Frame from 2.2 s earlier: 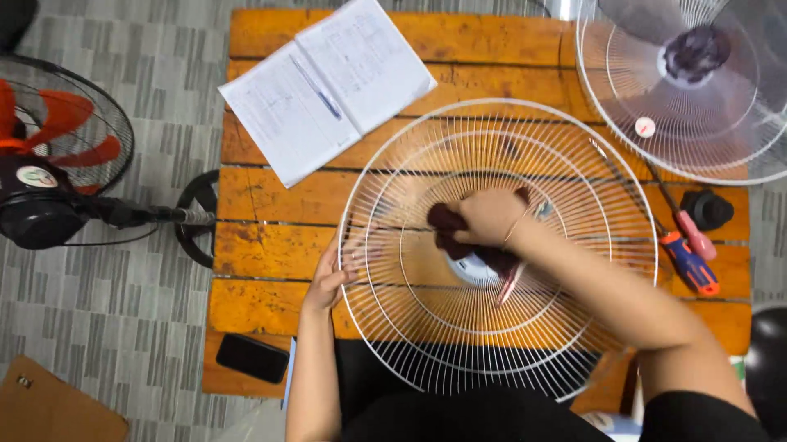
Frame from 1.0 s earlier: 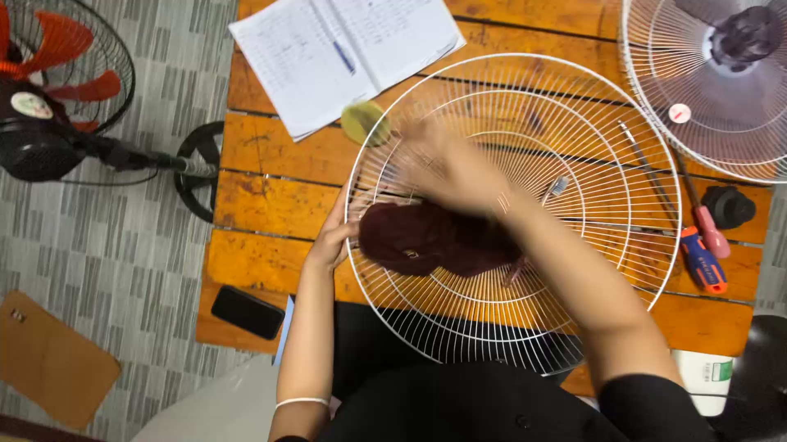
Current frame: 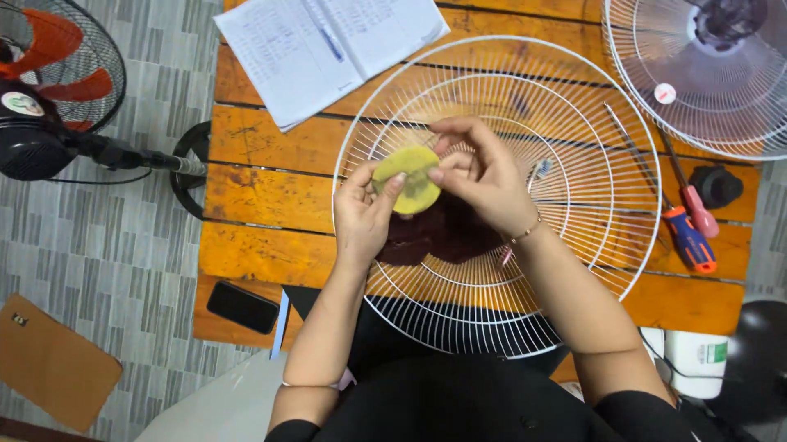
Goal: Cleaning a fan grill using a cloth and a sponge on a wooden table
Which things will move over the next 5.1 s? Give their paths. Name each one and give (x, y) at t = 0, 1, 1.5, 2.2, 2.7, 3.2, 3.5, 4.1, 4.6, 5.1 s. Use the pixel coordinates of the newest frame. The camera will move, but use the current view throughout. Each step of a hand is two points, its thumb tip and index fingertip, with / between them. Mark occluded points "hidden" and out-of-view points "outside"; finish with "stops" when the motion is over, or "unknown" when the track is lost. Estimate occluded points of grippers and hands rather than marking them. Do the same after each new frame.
white wire fan grill: (492, 196) (492, 196) (492, 196) (479, 209) (480, 204) (486, 205) (486, 202) (493, 199) (493, 200) (487, 209)
dark maroon cloth: (437, 236) (435, 229) (289, 93) (282, 121) stops
round yellow sponge: (408, 179) (507, 159) (500, 156) (429, 152) (430, 150) (462, 166) (469, 113) (418, 168) (431, 152) (443, 136)
left hand: (402, 175)/(399, 165) (431, 241)/(451, 215) (299, 119)/(279, 71) (377, 127)/(376, 124) (378, 127)/(379, 128) (381, 131)/(379, 130) (378, 130)/(380, 130) (375, 138)/(377, 137) stops
right hand: (426, 175)/(432, 125) (504, 177)/(504, 163) (500, 171)/(498, 154) (434, 154)/(432, 146) (445, 158)/(433, 148) (463, 175)/(461, 171) (466, 123)/(471, 117) (435, 170)/(425, 165) (432, 178)/(424, 176) (453, 150)/(445, 144)

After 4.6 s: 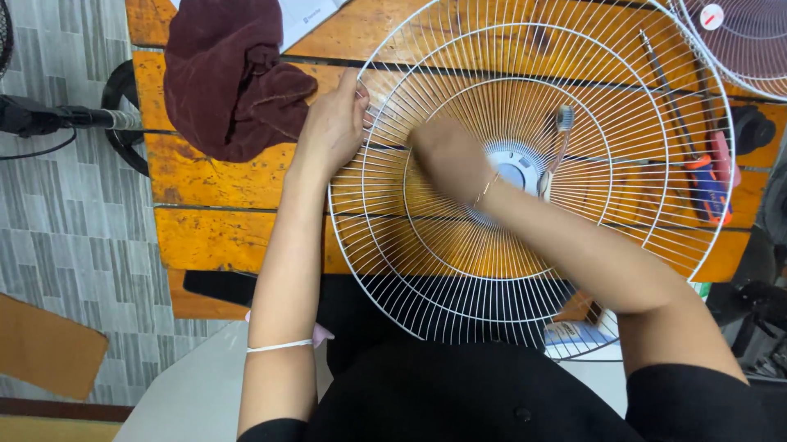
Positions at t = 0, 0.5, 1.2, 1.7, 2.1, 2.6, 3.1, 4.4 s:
round yellow sponge: (429, 111) (442, 89) (434, 101) (429, 111) hidden hidden hidden hidden
left hand: (359, 99)/(365, 93) (361, 101)/(365, 93) (363, 103)/(366, 100) (363, 103)/(364, 102) (364, 104)/(364, 104) (362, 106)/(364, 94) (353, 172)/(352, 170) (341, 207)/(337, 210)
right hand: (431, 142)/(421, 140) (454, 105)/(444, 98) (429, 132)/(432, 134) (444, 120)/(432, 119) (438, 136)/(433, 136) (458, 100)/(458, 109) (471, 84)/(472, 91) (460, 121)/(441, 111)

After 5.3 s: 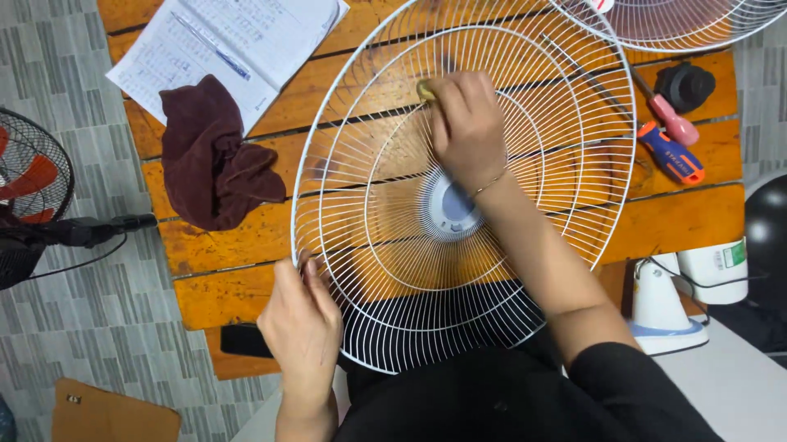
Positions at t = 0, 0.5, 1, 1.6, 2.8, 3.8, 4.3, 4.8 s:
white wire fan grill: (456, 194) (443, 193) (437, 192) (434, 197) (425, 169) (437, 171) stops
round yellow sponge: (428, 90) (434, 199) (443, 128) (326, 212) (481, 132) (372, 74) (363, 70) (353, 66)
left hand: (309, 267)/(306, 274) (295, 254)/(292, 252) (290, 191)/(275, 186) (294, 226)/(275, 161) (300, 238)/(258, 198) (315, 239)/(278, 200) stops
right hand: (431, 100)/(417, 94) (432, 179)/(427, 178) (435, 129)/(432, 115) (338, 212)/(330, 212) (494, 121)/(501, 110) (375, 95)/(379, 82) (358, 104)/(358, 96) (355, 97)/(358, 85)

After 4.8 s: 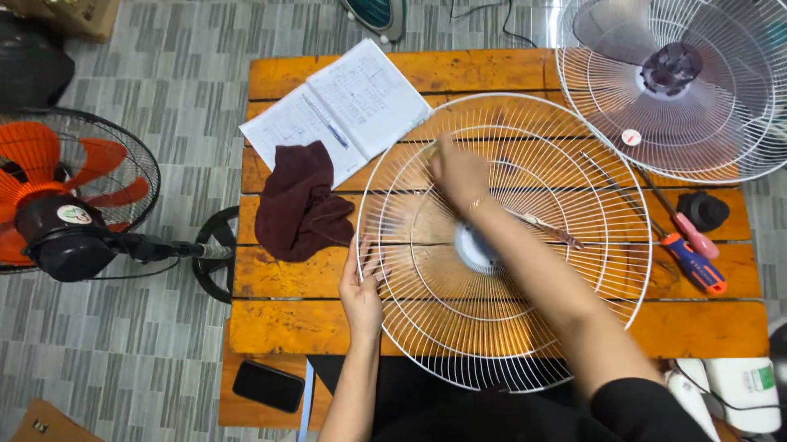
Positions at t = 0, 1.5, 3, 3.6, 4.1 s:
white wire fan grill: (491, 243) (492, 248) (495, 246) (510, 260) (514, 262)
round yellow sponge: (434, 151) (445, 149) (471, 211) (439, 241) (443, 235)
left hand: (378, 284)/(356, 238) (381, 298)/(356, 252) (387, 300)/(363, 258) (390, 305)/(376, 265) (388, 310)/(376, 269)
right hand: (430, 173)/(434, 165) (438, 169)/(445, 169) (459, 212)/(455, 197) (438, 236)/(444, 236) (443, 242)/(449, 239)

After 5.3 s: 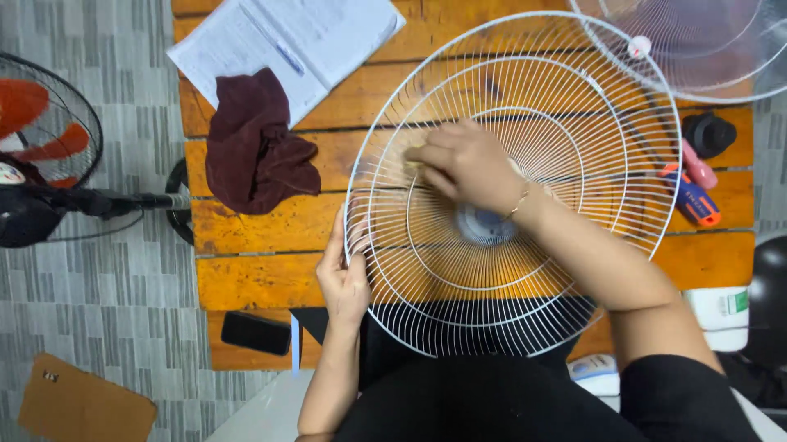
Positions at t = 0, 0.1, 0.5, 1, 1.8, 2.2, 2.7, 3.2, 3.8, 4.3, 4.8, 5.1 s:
white wire fan grill: (496, 199) (499, 201) (496, 199) (442, 162) (447, 157) (447, 157) (447, 157) (447, 157) (444, 149) (429, 161) (434, 168) (426, 178)
round yellow sponge: (413, 160) (393, 148) (412, 152) (465, 152) (527, 190) (440, 251) (391, 223) (335, 226) (382, 75) (467, 86) (482, 223) (439, 323)
pink and white toothbrush: (544, 190) (544, 190) (544, 190) (544, 190) (544, 190) (544, 190) (484, 130) (523, 114) (657, 161) (641, 175) (649, 182) (644, 186)
left hand: (358, 254)/(342, 209) (356, 251)/(341, 206) (358, 246)/(341, 199) (317, 224)/(280, 179) (424, 229)/(426, 233) (442, 248)/(434, 223) (386, 225)/(382, 218) (319, 214)/(320, 212) (377, 90)/(375, 63) (484, 102)/(497, 76) (492, 243)/(508, 238) (439, 320)/(448, 323)
right hand: (416, 170)/(415, 162) (400, 164)/(398, 155) (419, 162)/(418, 158) (466, 163)/(459, 151) (534, 193)/(540, 170) (455, 263)/(435, 231) (500, 162)/(499, 130) (538, 136)/(548, 119) (613, 170)/(600, 162) (554, 198)/(563, 168) (559, 198)/(566, 193) (558, 200)/(559, 180)

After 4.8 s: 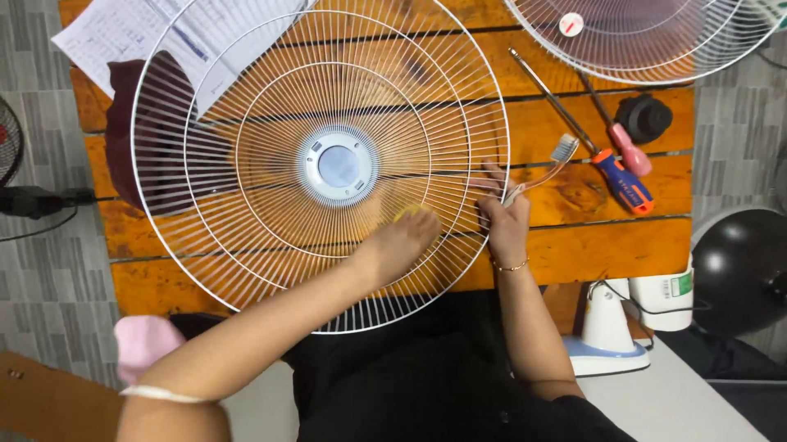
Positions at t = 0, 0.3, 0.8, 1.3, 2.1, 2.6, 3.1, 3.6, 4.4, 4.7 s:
white wire fan grill: (334, 163) (327, 174) (335, 172) (373, 176) (349, 179) (358, 176) (367, 202) (364, 177) (359, 206) (349, 192)
dark maroon cloth: (157, 138) (157, 138) (157, 138) (157, 138) (52, 81) (375, 77) (448, 222) (281, 209) (433, 262) (290, 275)
round yellow sponge: (412, 216) (365, 321) (332, 218) (211, 236) (185, 237) stops
pink and white toothbrush: (535, 179) (535, 182) (537, 163) (569, 167) (559, 161) (561, 167) (565, 164) (565, 168) (546, 154) (544, 161)
left hand: (416, 238)/(433, 232) (356, 321)/(368, 322) (293, 216)/(302, 197) (215, 252)/(204, 225) (80, 87)/outside (398, 141)/(405, 103) (433, 289)/(461, 280) (278, 202)/(257, 183) (414, 293)/(428, 283) (280, 317)/(294, 308)
right hand: (475, 191)/(481, 186) (473, 194)/(475, 171) (480, 187)/(484, 166) (521, 190)/(520, 159) (500, 194)/(497, 153) (497, 214)/(497, 166) (513, 201)/(508, 176) (501, 208)/(502, 171) (495, 204)/(499, 200) (488, 200)/(489, 190)

